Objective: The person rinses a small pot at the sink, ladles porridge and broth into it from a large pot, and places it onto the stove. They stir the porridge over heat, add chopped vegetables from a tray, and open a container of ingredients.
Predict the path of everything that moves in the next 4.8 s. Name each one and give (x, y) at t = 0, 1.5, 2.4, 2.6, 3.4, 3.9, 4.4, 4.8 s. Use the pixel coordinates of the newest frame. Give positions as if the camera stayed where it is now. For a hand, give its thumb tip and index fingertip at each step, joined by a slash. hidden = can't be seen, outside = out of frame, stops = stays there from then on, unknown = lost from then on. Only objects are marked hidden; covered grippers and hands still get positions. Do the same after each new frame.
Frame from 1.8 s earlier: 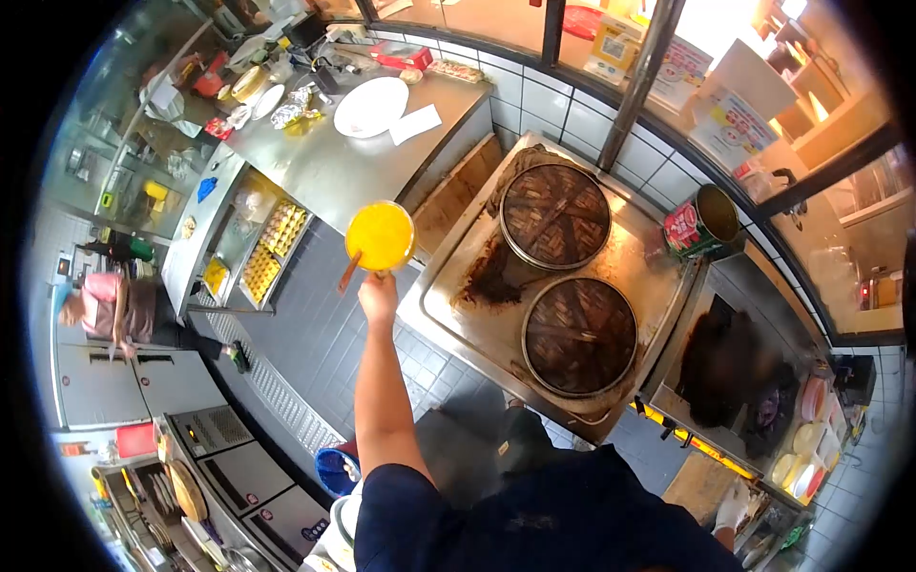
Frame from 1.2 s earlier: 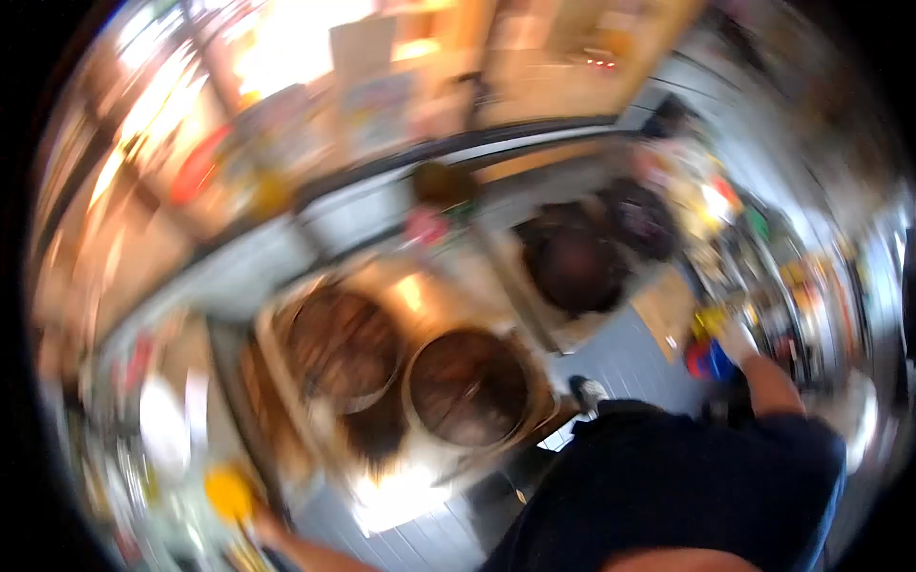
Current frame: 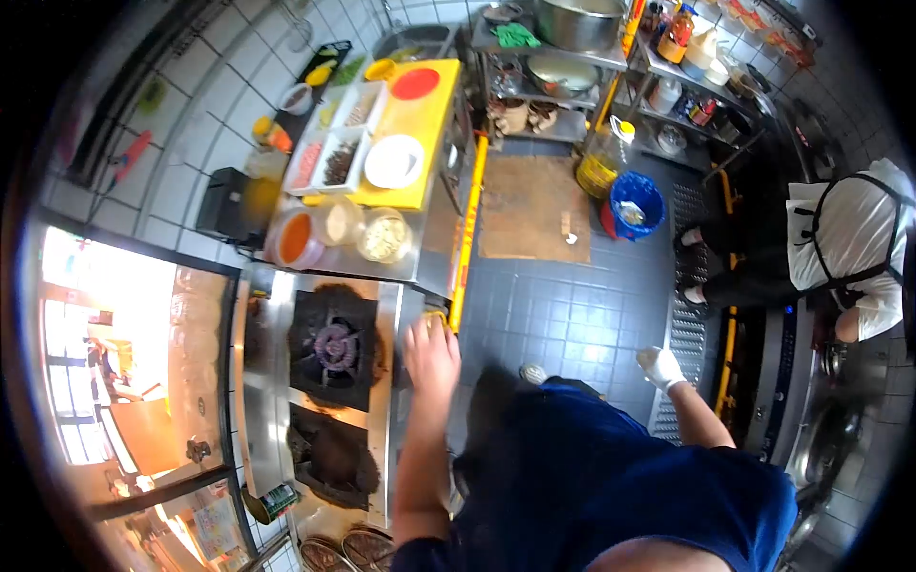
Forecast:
small ladle with yellow handle: hidden (394, 62) (394, 62) (395, 63) (404, 42) (389, 63) (406, 68) (405, 69)
steel wool scourer: hidden (403, 33) (415, 46) (424, 34) (409, 48) (399, 43) (404, 45) (408, 47)
left hand: (448, 332)/(436, 315) (424, 47)/(419, 47) (396, 39)/(385, 40) (394, 63)/(390, 68) (412, 40)/(413, 43) (409, 58)/(400, 63) (423, 60)/(418, 68) (422, 61)/(418, 70)
right hand: (641, 355)/(642, 361) (399, 19)/(399, 17) (431, 48)/(421, 52) (426, 39)/(422, 40) (403, 51)/(404, 53) (407, 45)/(393, 50) (401, 61)/(406, 69) (405, 59)/(408, 59)

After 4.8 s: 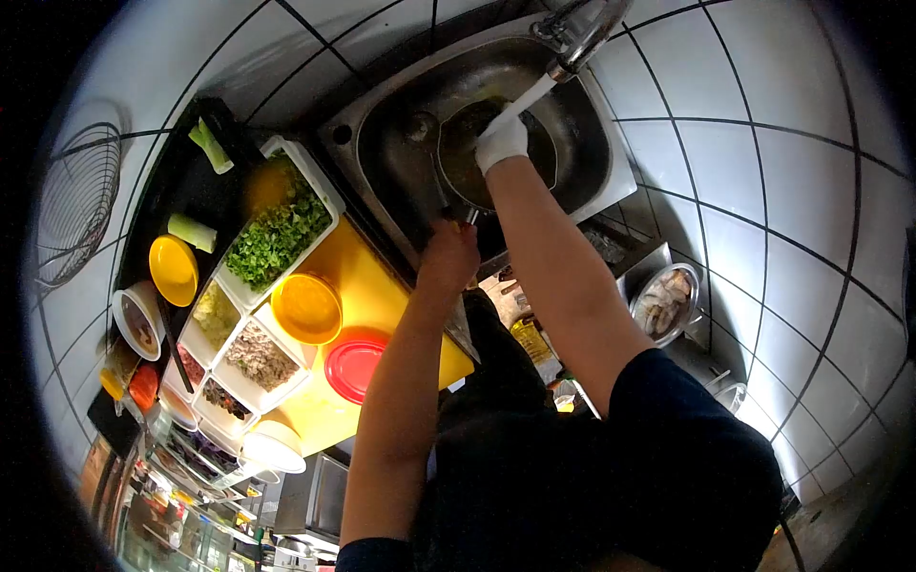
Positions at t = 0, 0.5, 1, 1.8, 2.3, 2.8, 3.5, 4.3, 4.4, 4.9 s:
small steel pot with red handle: (491, 154) (495, 163) (474, 164) (478, 163) (478, 162) (475, 162) (479, 165) (484, 149) (481, 148) (481, 167)
small ladle with yellow handle: (437, 183) (432, 176) (412, 181) (413, 178) (416, 186) (417, 188) (418, 190) (436, 183) (433, 184) (448, 192)
steel wool scourer: (503, 139) (511, 142) hidden hidden hidden (501, 119) (462, 118) (517, 97) stops
metal faucet handle: (544, 27) (544, 27) (544, 27) (544, 27) (544, 27) (544, 27) (544, 27) (567, 32) (571, 33) (588, 53)
left hand: (469, 227)/(446, 227) (459, 235)/(436, 231) (442, 235)/(417, 232) (447, 236)/(422, 231) (448, 232)/(422, 233) (445, 231)/(418, 227) (457, 236)/(426, 239) (460, 267)/(446, 253) (457, 271)/(443, 256) (442, 296)/(430, 274)
right hand: (478, 128)/(493, 115) (527, 182)/(537, 182) (490, 195)/(499, 194) (446, 177)/(436, 182) (447, 172)/(449, 168) (489, 149)/(487, 144) (463, 128)/(461, 107) (587, 28)/(589, 22) (604, 34)/(586, 28) (578, 188)/(580, 183)

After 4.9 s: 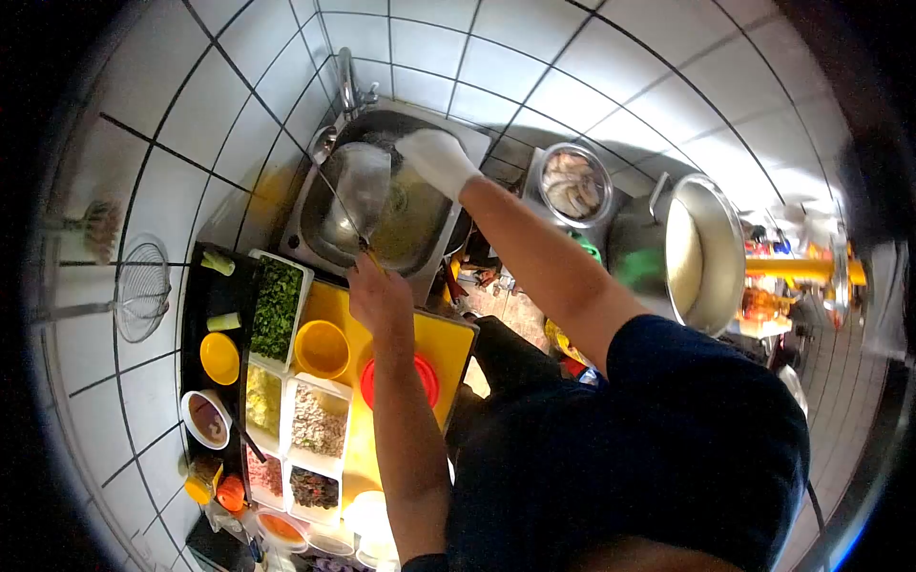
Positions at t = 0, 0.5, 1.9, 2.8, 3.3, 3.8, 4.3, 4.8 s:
small steel pot with red handle: (358, 190) (467, 249) (602, 365) (608, 353) stops
small ladle with yellow handle: (345, 210) (422, 330) (592, 390) (598, 376) stops
long ladle with orange handle: hidden hidden (614, 347) (607, 371) (593, 375) (613, 371) (606, 352) (603, 358)
left hand: (384, 270)/(368, 262) (491, 372)/(463, 354) (605, 365)/(601, 360) (596, 397)/(593, 387) (569, 425)/(568, 405) (586, 410)/(602, 393) (595, 370)/(589, 361) (587, 381)/(589, 371)
right hand: (412, 158)/(412, 155) (469, 366)/(463, 354) (589, 416)/(585, 417) (595, 398)/(591, 403) stops

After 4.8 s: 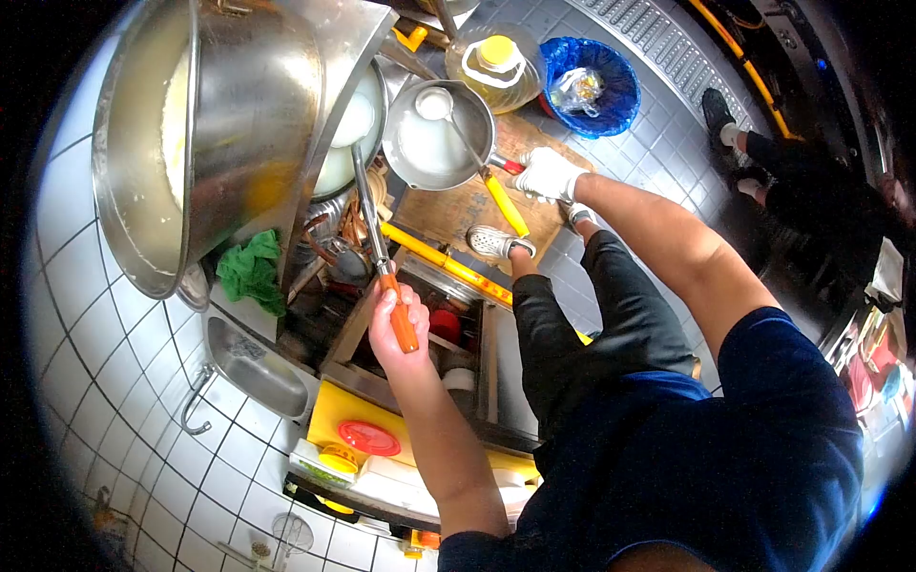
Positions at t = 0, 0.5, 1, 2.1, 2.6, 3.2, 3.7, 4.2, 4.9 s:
small steel pot with red handle: (438, 134) (443, 134) (444, 135) (442, 132) (506, 143) (402, 385) (64, 318) (74, 221) hidden
small ladle with yellow handle: (475, 160) (478, 162) (480, 164) (479, 160) (551, 180) outside outside (122, 396) (177, 474)
long ladle with orange handle: (374, 229) (412, 249) (419, 250) (385, 243) (344, 206) hidden hidden hidden hidden
left hand: (386, 294)/(389, 264) (442, 334)/(435, 307) (434, 345)/(412, 317) (430, 317)/(407, 290) (321, 271)/(334, 247) (633, 561)/outside outside (227, 434)/(231, 413) (157, 530)/(131, 522)
right hand: (513, 183)/(521, 185) (517, 183)/(525, 189) (521, 188)/(525, 188) (521, 184)/(526, 186) (602, 226)/(605, 227) (657, 408)/(664, 409) (346, 305)/(446, 348) (177, 182)/(207, 206) (85, 252)/(142, 205)

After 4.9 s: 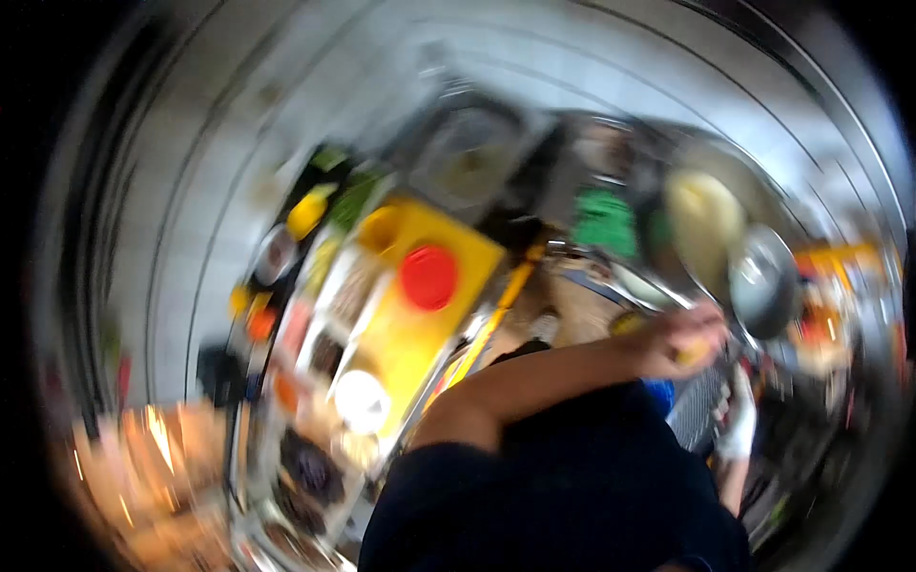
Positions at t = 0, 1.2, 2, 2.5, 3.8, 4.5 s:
small steel pot with red handle: (763, 283) (780, 314) stops
small ladle with yellow handle: (648, 286) (698, 200) (752, 273) (696, 201) (705, 202) (768, 321)
left hand: (708, 359)/(719, 342) (681, 177)/(677, 180) (713, 317)/(731, 308) (687, 183)/(682, 182) (703, 205)/(702, 198) (741, 342)/(751, 319)
right hand: (740, 370)/(731, 363) (746, 390)/(737, 396) (748, 385)/(739, 398) (743, 387)/(735, 389) (746, 385)/(737, 394) (745, 385)/(737, 383)

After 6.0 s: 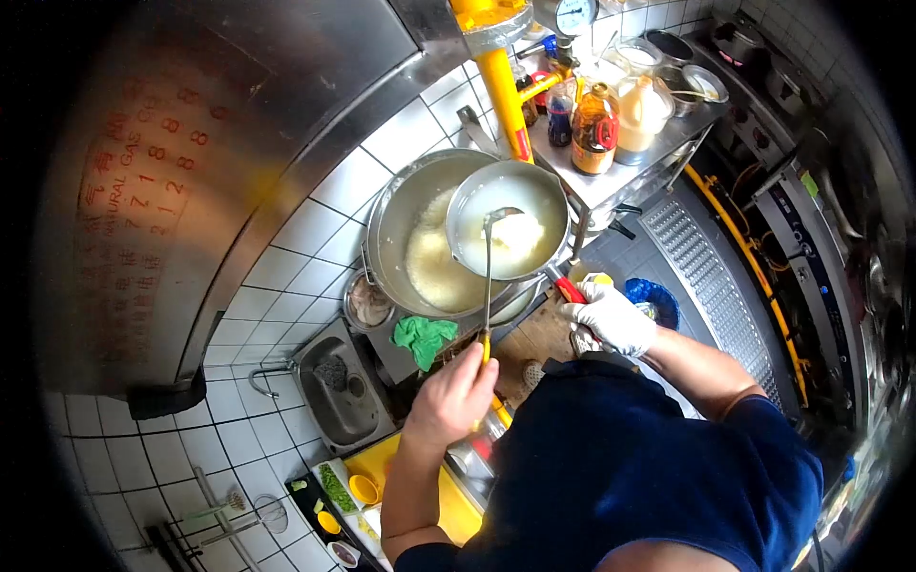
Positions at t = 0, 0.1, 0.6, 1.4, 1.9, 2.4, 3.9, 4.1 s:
small steel pot with red handle: (507, 220) (509, 221) (517, 223) (518, 219) (529, 226) (584, 296) (593, 330) (576, 330)
small ladle with yellow handle: (488, 289) (478, 285) (424, 243) (402, 248) (502, 307) (553, 370) (511, 329) (511, 335)
left hand: (480, 371)/(480, 354) (480, 371)/(483, 357) (435, 258)/(433, 245) (372, 325)/(371, 307) (527, 400)/(533, 386) (539, 439)/(550, 432) (502, 344)/(500, 338) (501, 358)/(499, 350)
right hand: (562, 312)/(563, 312) (564, 312)/(568, 315) (574, 313)/(582, 320) (577, 306)/(580, 307) (578, 320)/(580, 321) (593, 392)/(598, 399) (630, 376)/(629, 374) (615, 369)/(614, 367)

